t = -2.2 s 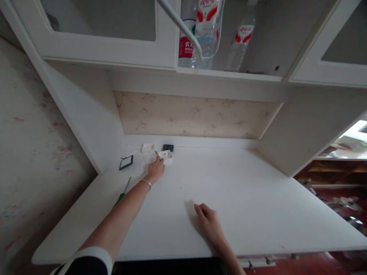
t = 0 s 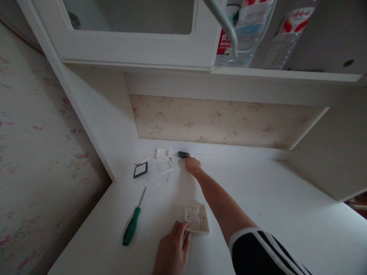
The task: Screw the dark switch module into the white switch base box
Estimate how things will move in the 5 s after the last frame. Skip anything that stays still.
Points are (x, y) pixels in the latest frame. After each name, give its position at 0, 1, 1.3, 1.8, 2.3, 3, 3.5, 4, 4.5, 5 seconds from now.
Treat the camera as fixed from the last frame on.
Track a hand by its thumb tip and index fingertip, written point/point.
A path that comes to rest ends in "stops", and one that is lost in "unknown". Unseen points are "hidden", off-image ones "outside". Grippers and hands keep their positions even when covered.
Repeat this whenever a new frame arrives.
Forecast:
white switch base box: (197, 218) (208, 243) (214, 255) (214, 255) (214, 255) (210, 237) (201, 228) (201, 228) (205, 235) (212, 240)
dark switch module: (183, 154) (221, 230) (205, 224) (214, 233) (213, 231) (220, 222) (213, 225) (211, 223) (213, 220) (209, 222)
right hand: (184, 163)/(185, 160) (232, 240)/(227, 229) (207, 262)/(195, 250) (228, 233)/(218, 224) (226, 236)/(217, 227) (233, 227)/(226, 221) (224, 225)/(217, 220) (223, 222)/(216, 219) (224, 221)/(218, 221) (219, 222)/(215, 218)

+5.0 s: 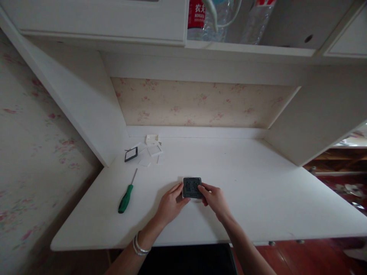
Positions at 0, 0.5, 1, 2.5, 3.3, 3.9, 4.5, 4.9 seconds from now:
white switch base box: (193, 199) hidden hidden hidden (185, 186) stops
left hand: (187, 199)/(186, 183) (188, 199)/(186, 184) (187, 200)/(185, 184) (188, 197)/(186, 183) (171, 152)/(170, 154) (166, 146)/(164, 145) stops
right hand: (200, 186)/(198, 185) (201, 187)/(198, 185) (201, 189)/(200, 185) (205, 190)/(201, 184) (210, 184)/(206, 183) stops

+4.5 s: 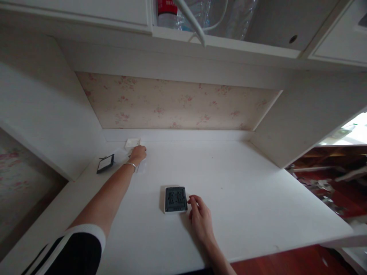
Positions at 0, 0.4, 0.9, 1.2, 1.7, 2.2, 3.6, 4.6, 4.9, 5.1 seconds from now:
small metal screw: hidden hidden (157, 157) (162, 188) hidden hidden hidden hidden hidden hidden
left hand: (148, 152)/(145, 151) (144, 152)/(143, 152) (156, 157)/(157, 155) (160, 186)/(162, 183) (167, 197)/(170, 195) (166, 200)/(170, 198) stops
right hand: (193, 198)/(188, 200) (193, 199)/(188, 200) (189, 202)/(185, 196) (186, 205)/(183, 196) stops

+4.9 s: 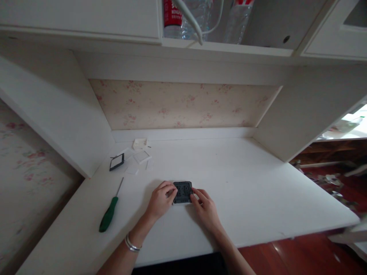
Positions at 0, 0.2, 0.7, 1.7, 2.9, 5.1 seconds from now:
left hand: (176, 190)/(178, 191) (176, 191)/(179, 191) (175, 190)/(178, 190) (175, 190)/(178, 190) (174, 191)/(177, 189) (179, 207)/(177, 183)
right hand: (194, 196)/(190, 190) (194, 196)/(190, 189) (194, 196)/(190, 189) (190, 201)/(190, 189) (188, 206)/(190, 192) (118, 221)/(117, 223)

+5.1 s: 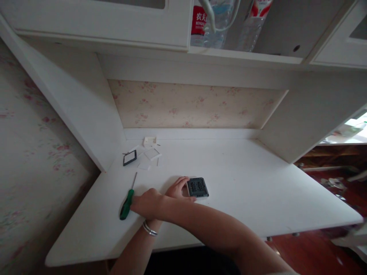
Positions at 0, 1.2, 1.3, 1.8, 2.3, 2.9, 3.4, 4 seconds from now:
green-handled screwdriver: (128, 199) (201, 161) (212, 163) (206, 168) (205, 168) (218, 174) (210, 188) (209, 186)
right hand: (139, 209)/(138, 211) (206, 160)/(210, 149) (217, 160)/(222, 150) (207, 167)/(210, 157) (205, 169)/(207, 159) (213, 180)/(211, 171) (208, 198)/(199, 178) (208, 199)/(198, 176)

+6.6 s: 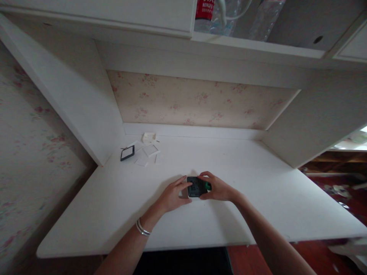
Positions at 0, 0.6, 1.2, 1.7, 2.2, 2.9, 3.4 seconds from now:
green-handled screwdriver: (208, 186) (221, 170) (211, 168) (204, 169) (202, 169) stops
right hand: (203, 199)/(196, 180) (212, 172)/(210, 164) (213, 159)/(215, 157) (203, 162)/(204, 159) (199, 164)/(200, 162) (199, 165)/(200, 162) (199, 168)/(199, 166)

